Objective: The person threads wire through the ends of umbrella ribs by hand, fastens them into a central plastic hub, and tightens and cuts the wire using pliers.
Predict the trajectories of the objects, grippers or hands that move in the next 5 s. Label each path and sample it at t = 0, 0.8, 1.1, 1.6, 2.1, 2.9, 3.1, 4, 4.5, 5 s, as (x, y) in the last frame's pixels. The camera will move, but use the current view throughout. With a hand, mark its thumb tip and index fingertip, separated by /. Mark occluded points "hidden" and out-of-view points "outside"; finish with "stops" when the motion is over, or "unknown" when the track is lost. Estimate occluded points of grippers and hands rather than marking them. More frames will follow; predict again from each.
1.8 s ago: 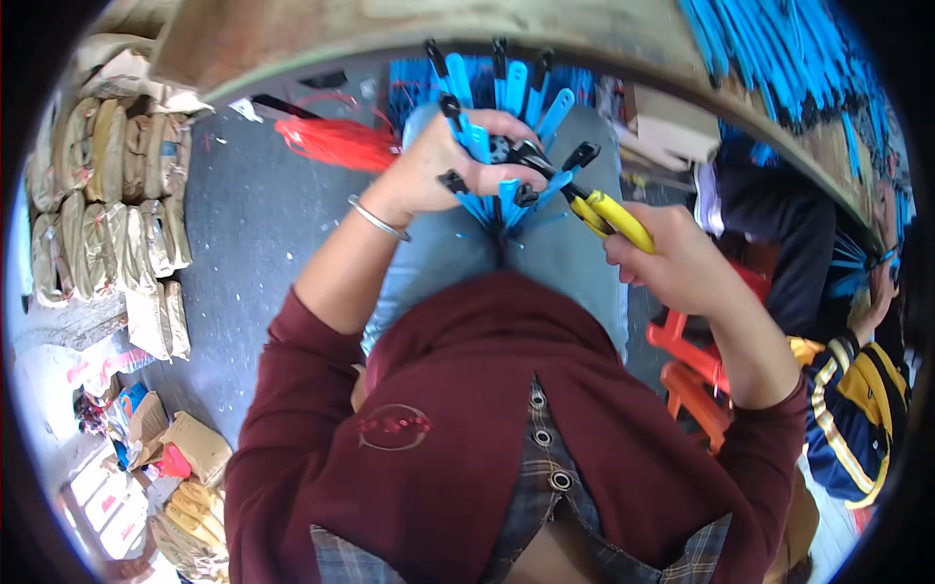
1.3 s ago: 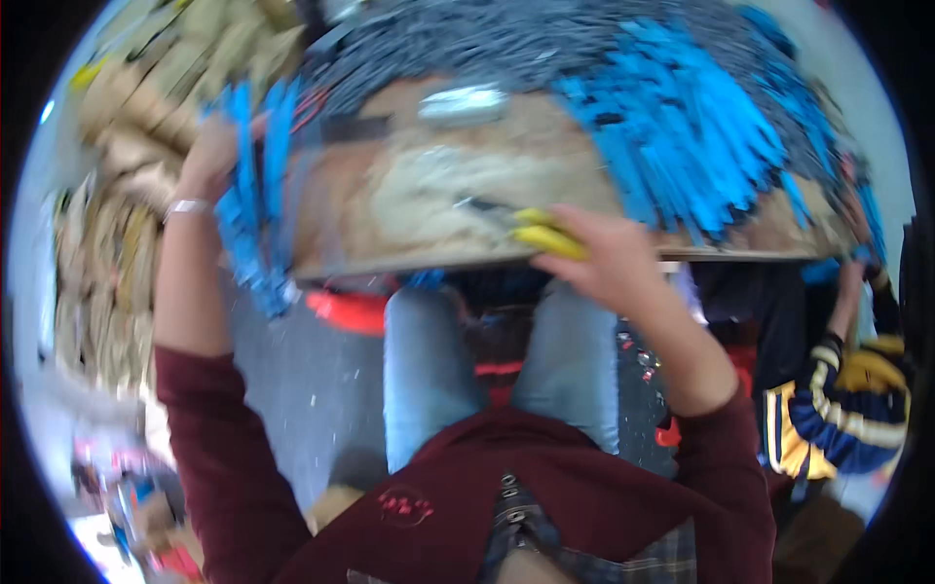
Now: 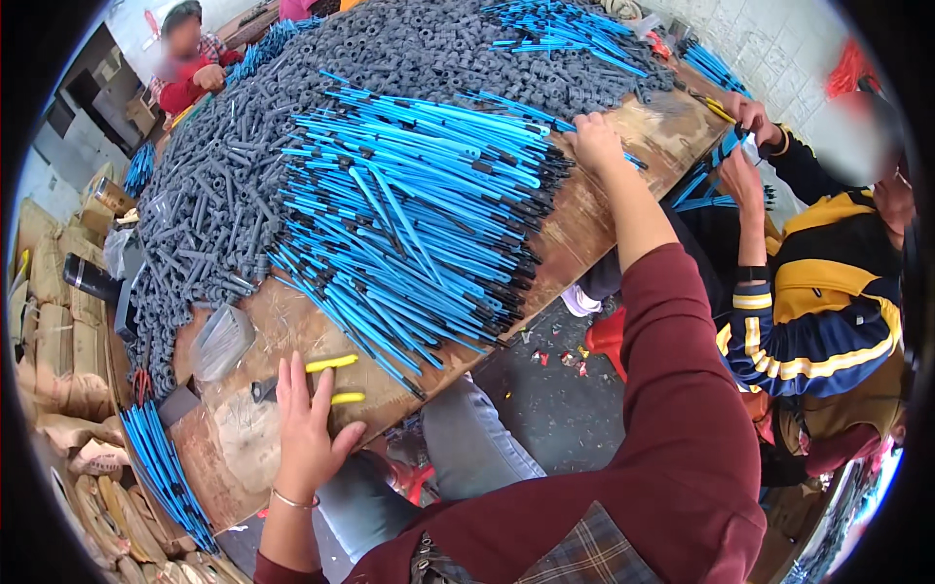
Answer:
bunch of blue umbrella ribs: (562, 126) (452, 62) (308, 303) (313, 311) (324, 291) (264, 464) (275, 473) (276, 477) (298, 463) (277, 476)
blue umbrella rib with black joints: hidden hidden hidden hidden hidden (261, 365) (331, 332) (359, 309) (306, 367) (292, 458)
left hand: (358, 427)/(326, 374) (353, 409)/(323, 371) (369, 414)/(327, 375) (346, 424)/(309, 396) (323, 434)/(300, 421) (234, 449)/(229, 434) (249, 457)/(245, 448) (251, 464)/(248, 456) (247, 435)/(249, 423) (245, 460)/(236, 440)
right hand: (569, 134)/(578, 122) (495, 96)/(510, 70) (348, 294)/(351, 278) (278, 292)/(282, 280) (282, 276)/(292, 261) (284, 400)/(284, 377) (318, 334)/(328, 313) (331, 290)/(332, 284) (257, 358)/(273, 347) (289, 462)/(302, 446)

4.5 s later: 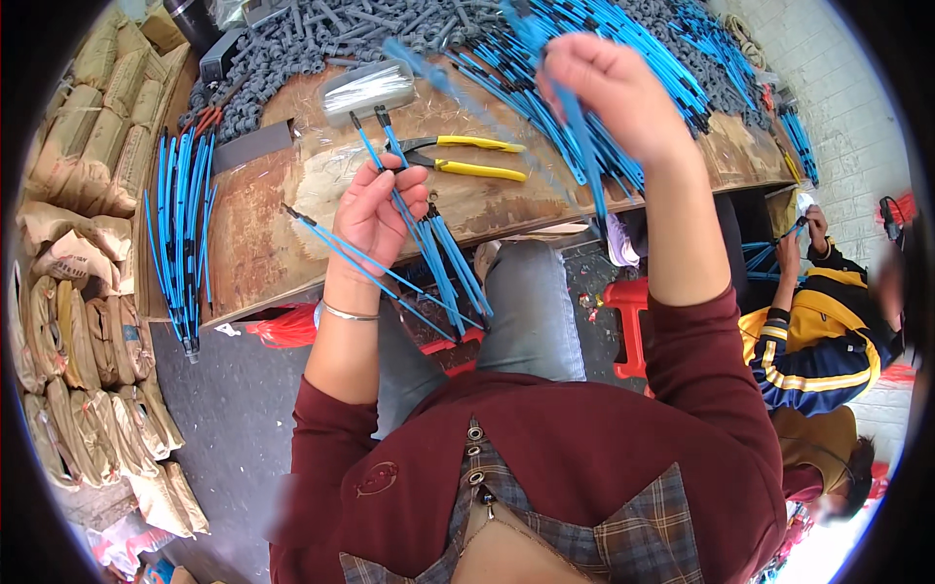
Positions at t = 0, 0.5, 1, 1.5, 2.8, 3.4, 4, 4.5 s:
blue umbrella rib with black joints: (567, 109) (456, 199) hidden hidden hidden hidden hidden hidden
blue umbrella rib with black joints: hidden hidden hidden hidden (518, 114) (504, 82) (474, 186) hidden
left hand: (376, 175)/(391, 161) (388, 182)/(397, 153) (381, 210)/(399, 198) (376, 244)/(393, 230) (381, 183)/(407, 167) (371, 205)/(386, 190) (361, 169)/(395, 163) (404, 222)/(417, 200)
right hand: (541, 74)/(537, 82) (450, 202)/(464, 196) (429, 98)/(437, 64) (519, 95)/(530, 94) (511, 96)/(508, 92) (500, 73)/(500, 63) (477, 205)/(475, 178) (511, 109)/(517, 110)

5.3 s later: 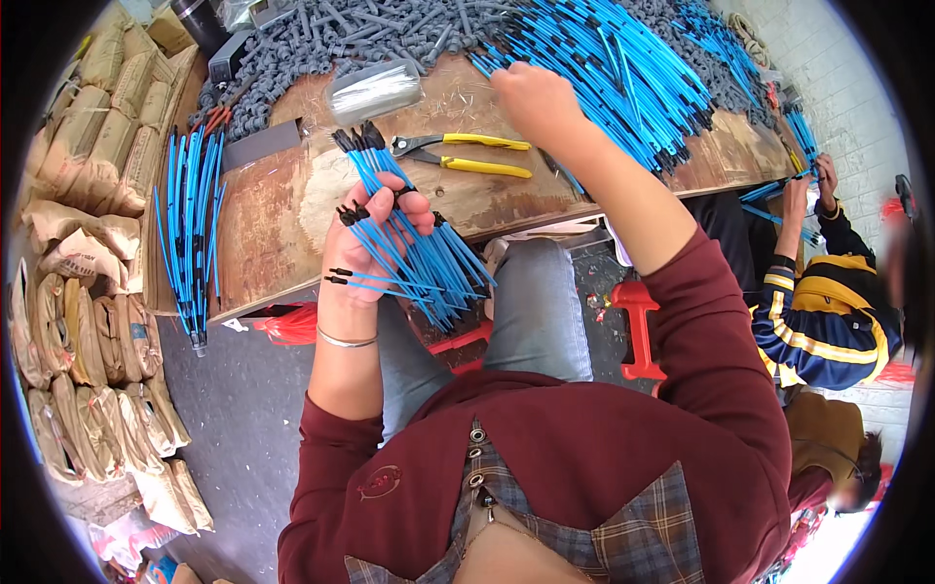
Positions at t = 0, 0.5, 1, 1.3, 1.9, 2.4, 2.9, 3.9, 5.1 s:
bunch of blue umbrella ribs: (409, 231) (411, 232) (413, 232) (429, 229) (404, 288) (412, 244) (394, 243) (401, 249) (425, 260)
blue umbrella rib with black joints: (529, 117) (573, 97) (617, 119) (463, 213) hidden hidden hidden hidden hidden
blue umbrella rib with black joints: hidden hidden hidden hidden hidden (517, 126) (495, 136) (447, 242) hidden
left hand: (380, 193)/(393, 182) (366, 190)/(385, 184) (363, 192)/(382, 183) (390, 194)/(402, 177) (406, 288)/(412, 259) (395, 231)/(406, 214) (385, 227)/(394, 212) (379, 236)/(389, 209) (433, 246)/(438, 225)
right hand: (510, 93)/(504, 86) (545, 65)/(541, 58) (600, 106)/(583, 96) (477, 221)/(479, 209) (557, 123)/(559, 121) (527, 98)/(526, 89) (499, 149)/(505, 141) (454, 256)/(460, 270) (476, 156)/(463, 120)

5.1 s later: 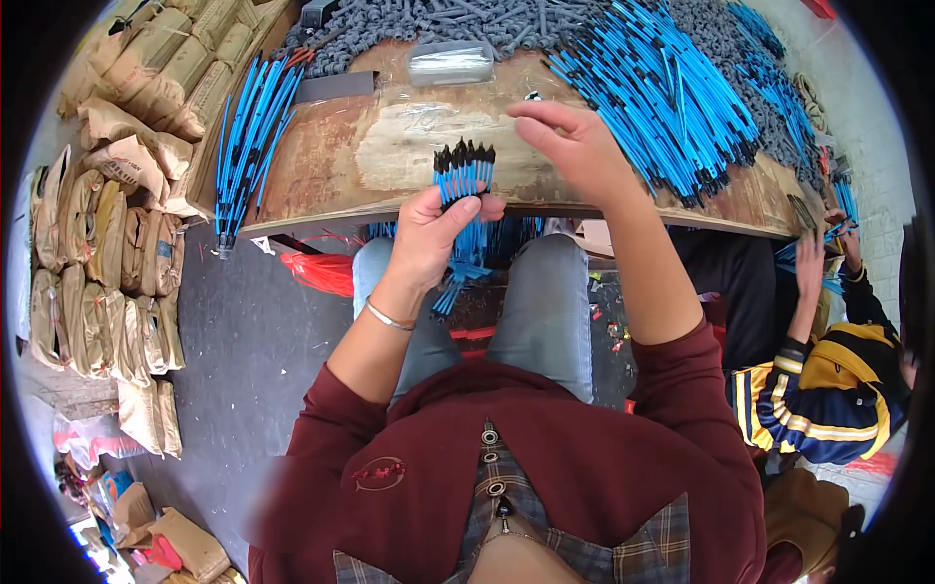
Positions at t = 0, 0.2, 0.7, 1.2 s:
bunch of blue umbrella ribs: (465, 212) (466, 217) (468, 228) (447, 204)
left hand: (476, 200)/(485, 184) (478, 201)/(488, 185) (486, 218)/(499, 206) (462, 199)/(470, 185)
right hand: (533, 131)/(528, 98) (457, 158)/(435, 141) (460, 194)/(437, 173) (471, 55)/(467, 38)

